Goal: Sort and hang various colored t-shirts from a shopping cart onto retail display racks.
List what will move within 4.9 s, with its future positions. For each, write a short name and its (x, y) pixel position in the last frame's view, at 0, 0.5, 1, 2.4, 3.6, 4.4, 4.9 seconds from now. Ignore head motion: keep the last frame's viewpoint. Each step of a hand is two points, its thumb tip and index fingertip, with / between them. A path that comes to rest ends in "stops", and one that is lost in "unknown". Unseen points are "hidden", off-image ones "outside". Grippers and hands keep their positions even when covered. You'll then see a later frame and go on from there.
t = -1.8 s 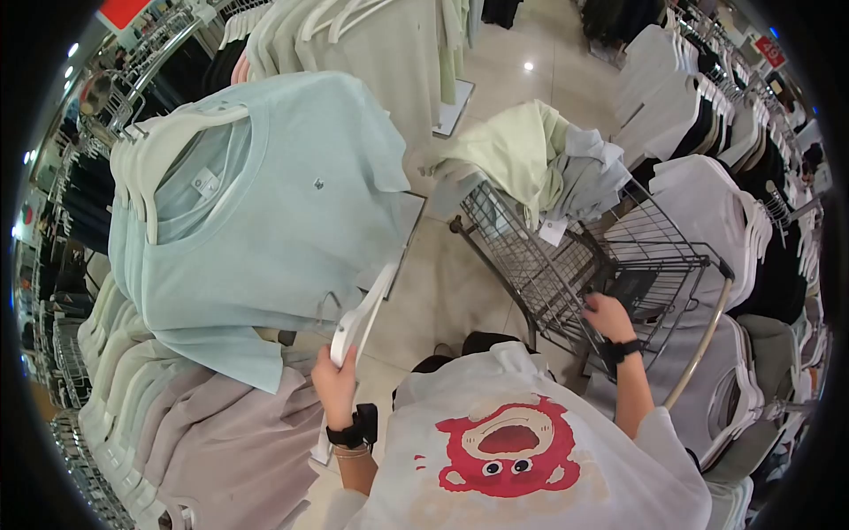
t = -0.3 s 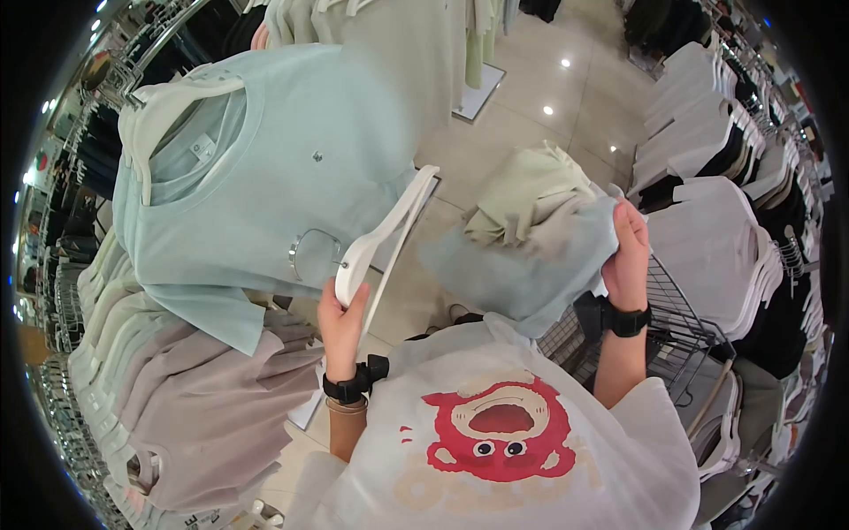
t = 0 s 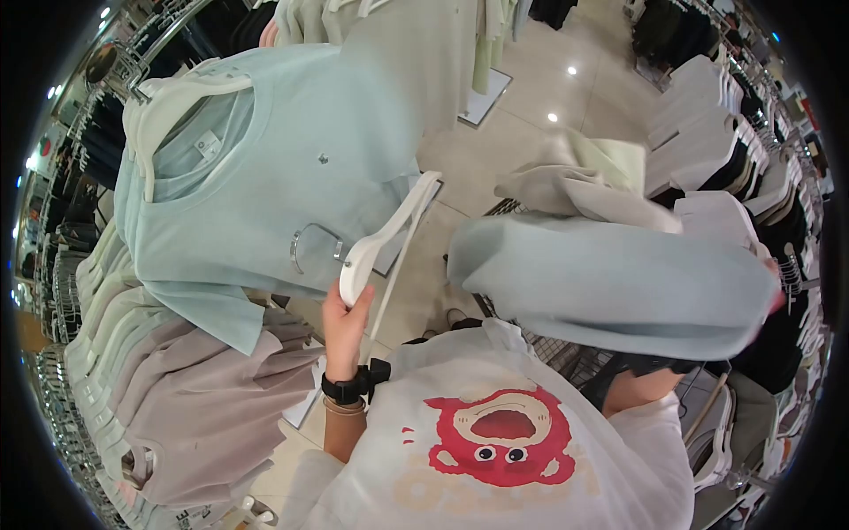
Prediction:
white plastic hanger: (381, 248) (459, 216) (356, 230) (434, 239) (278, 292) (222, 322) (231, 306)
light blue t-shirt: (617, 285) (695, 312) (441, 206) (472, 296) (364, 301) (344, 336) (331, 339)
left hand: (369, 287)/(363, 284) (505, 289)/(494, 238) (418, 259)/(414, 223) (448, 306)/(440, 279) (327, 319)/(315, 340) (281, 356)/(264, 378) (289, 336)/(273, 358)
right hand: (728, 272)/(742, 246) (744, 151)/(743, 111) (570, 266)/(562, 187) (483, 267)/(456, 267) (402, 248)/(402, 238) (368, 298)/(370, 292) (360, 318)/(357, 320)

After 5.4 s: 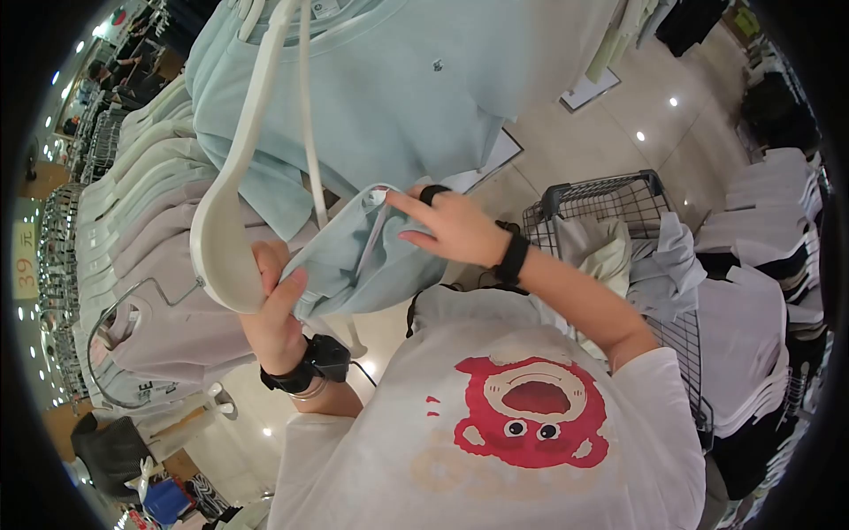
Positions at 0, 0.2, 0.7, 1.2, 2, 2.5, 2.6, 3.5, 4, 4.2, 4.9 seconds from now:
white plastic hanger: (236, 199) (227, 209) (325, 214) (321, 228) (364, 207) (394, 194) (396, 186) (347, 209) (392, 244) (380, 268) (427, 268)
light blue t-shirt: (361, 258) (359, 258) (402, 266) (432, 267) (455, 261) (448, 262) (447, 251) (461, 261) (478, 225) (483, 205) (495, 192)
left hand: (305, 276)/(269, 290) (297, 281)/(266, 296) (379, 266)/(350, 282) (347, 260)/(341, 260) (391, 251)/(381, 258) (421, 255)/(402, 265) (429, 254)/(406, 264) (371, 261)/(357, 272) (401, 284)/(392, 283) (393, 316)/(382, 315) (442, 295)/(423, 291)
right hand: (408, 239)/(388, 206) (403, 225)/(406, 200) (425, 200)/(431, 182) (536, 251)/(484, 241) (526, 252)/(521, 250) (452, 326)/(458, 296) (448, 304)/(467, 282) (560, 249)/(539, 233) (522, 139)/(508, 134) (496, 123)/(493, 126) (471, 112)/(469, 91)

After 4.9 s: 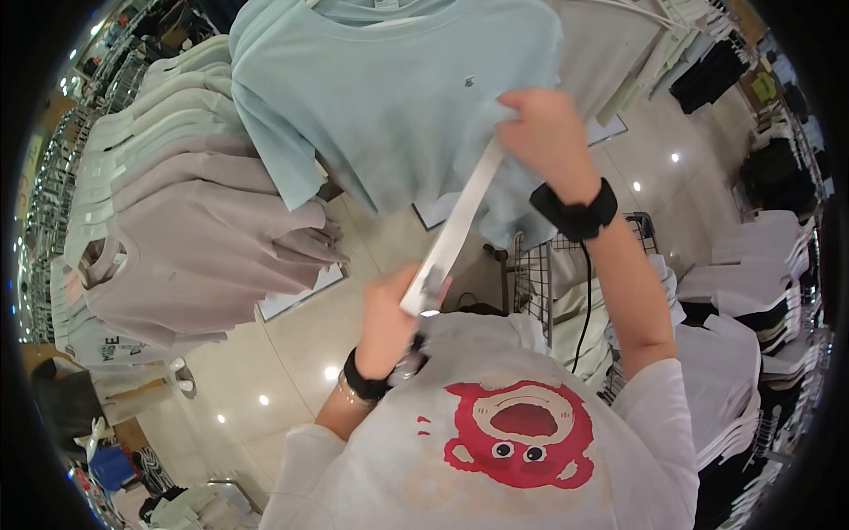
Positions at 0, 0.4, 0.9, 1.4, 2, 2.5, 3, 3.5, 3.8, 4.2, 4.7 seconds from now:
white plastic hanger: (440, 254) (363, 201) (359, 93) (427, 133) (415, 74) (476, 77) (373, 73) outside outside outside outside
light blue t-shirt: (511, 199) (439, 228) (457, 201) (435, 214) (401, 202) (427, 180) (409, 181) (413, 111) (391, 84) (388, 85) (439, 79)
left hand: (452, 282)/(432, 277) (371, 218)/(351, 201) (431, 258)/(415, 237) (259, 230)/(235, 219) (293, 179)/(266, 164) (321, 164)/(307, 138) (309, 166)/(280, 145) (287, 57)/(262, 59) (268, 42)/(246, 42) (266, 55)/(244, 44) (416, 86)/(434, 47)
right hand: (504, 123)/(504, 105) (466, 182)/(446, 139) (463, 121)/(447, 68) (539, 172)/(527, 102) (505, 123)/(504, 78) (554, 106)/(562, 84) (518, 108)/(517, 91) (525, 19)/(538, 21) outside (499, 13)/(502, 8) (587, 252)/(610, 222)

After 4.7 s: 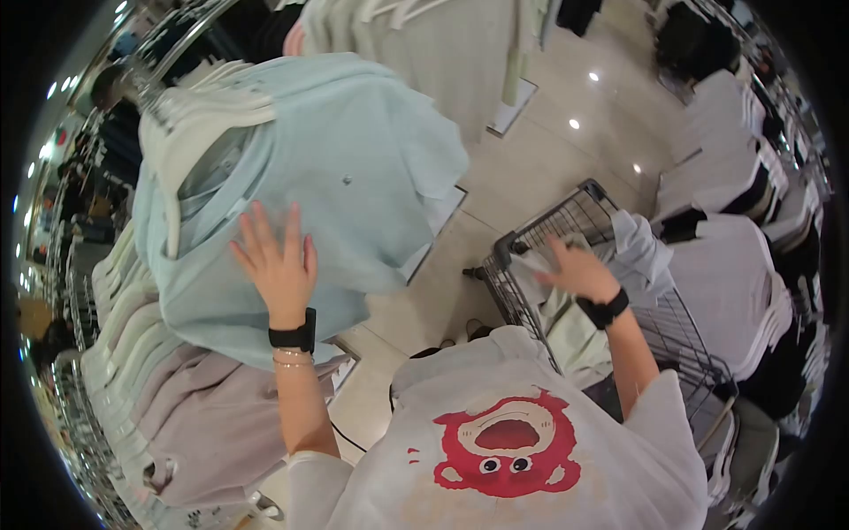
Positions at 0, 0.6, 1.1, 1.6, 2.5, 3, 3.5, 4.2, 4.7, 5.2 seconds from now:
wire shopping cart: (604, 305) (624, 314) (631, 276) (628, 250) (583, 182) stops
beige t-shirt: (533, 272) (533, 272) (533, 272) (533, 272) (548, 223) (567, 204) (553, 117) (389, 170) (422, 167) (453, 164)
left hand: (304, 237)/(293, 203) (369, 335)/(359, 331) (388, 359)/(372, 353) (413, 242)/(407, 219) (429, 207)/(426, 194) (459, 180)/(455, 174) (567, 146)/(560, 109) (433, 174)/(414, 156) (382, 198)/(366, 193) (439, 159)/(428, 149)
right hand: (541, 277)/(550, 232) (528, 317)/(513, 297) (533, 266)/(528, 231) (558, 254)/(559, 251) (544, 231)/(548, 226) (591, 169)/(585, 174) (553, 94)/(537, 78) (483, 107)/(459, 87) (445, 95)/(426, 100) (460, 121)/(429, 119)

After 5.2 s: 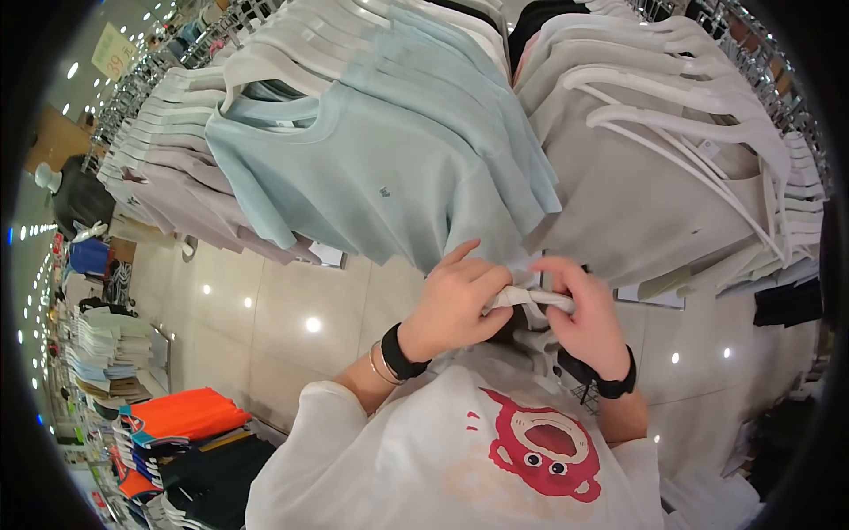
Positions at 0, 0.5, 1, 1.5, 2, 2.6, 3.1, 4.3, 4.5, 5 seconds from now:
beige t-shirt: (524, 307) (515, 255) (491, 272) (484, 264) (456, 252) (460, 246) (462, 253) (539, 287) (523, 279) (540, 264)
white plastic hanger: (716, 139) (716, 139) (716, 139) (716, 139) (716, 139) (716, 139) (716, 139) (738, 132) (760, 149) (742, 315)
left hand: (499, 301)/(503, 285) (453, 270)/(478, 239) (456, 255)/(461, 248) (441, 261)/(454, 240) (420, 267)/(429, 236) (460, 268)/(484, 223) (397, 249)/(433, 210) (479, 270)/(548, 228) (470, 261)/(531, 212) (494, 240)/(554, 194)
right hand: (558, 308)/(539, 271) (575, 244)/(574, 226) (547, 279)/(531, 264) (554, 274)/(539, 249) (500, 271)/(496, 262) (444, 309)/(444, 298) (481, 323)/(467, 308) (782, 153)/(795, 147) (802, 196)/(805, 195) (768, 311)/(757, 278)

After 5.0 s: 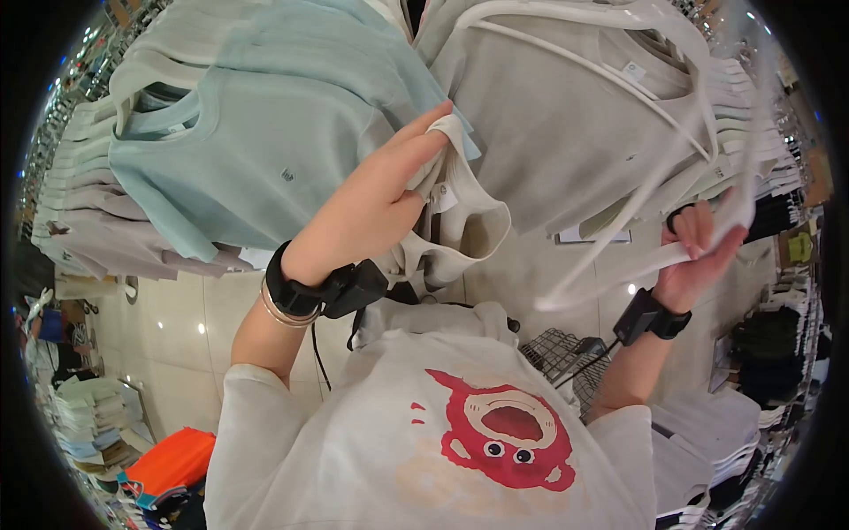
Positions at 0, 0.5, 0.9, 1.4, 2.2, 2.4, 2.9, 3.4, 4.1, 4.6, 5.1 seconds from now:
beige t-shirt: (458, 212) (445, 232) (460, 240) (499, 222) (584, 163) (567, 212) (550, 246) (572, 245) (613, 135) (589, 127) (577, 131)
white plastic hanger: (703, 232) (517, 202) (549, 213) (611, 171) (755, 187) (738, 232) (687, 230) (660, 202) (705, 60) (672, 52) (675, 61)
left hand: (398, 196)/(458, 132) (338, 153)/(389, 106) (333, 154)/(376, 115) (403, 180)/(412, 111) (410, 224)/(417, 209) (357, 225)/(356, 217) (464, 198)/(440, 171) (476, 171)/(481, 151) (586, 34)/(578, 9) (524, 39)/(508, 12) (492, 71)/(470, 42)
right hand: (733, 223)/(713, 191) (566, 249)/(561, 231) (582, 243)/(580, 231) (625, 194)/(634, 165) (780, 233)/(762, 224) (767, 255)/(758, 238) (713, 249)/(716, 223) (665, 238)/(682, 192) (719, 136)/(725, 132) (715, 112)/(708, 107) (690, 100)/(683, 87)

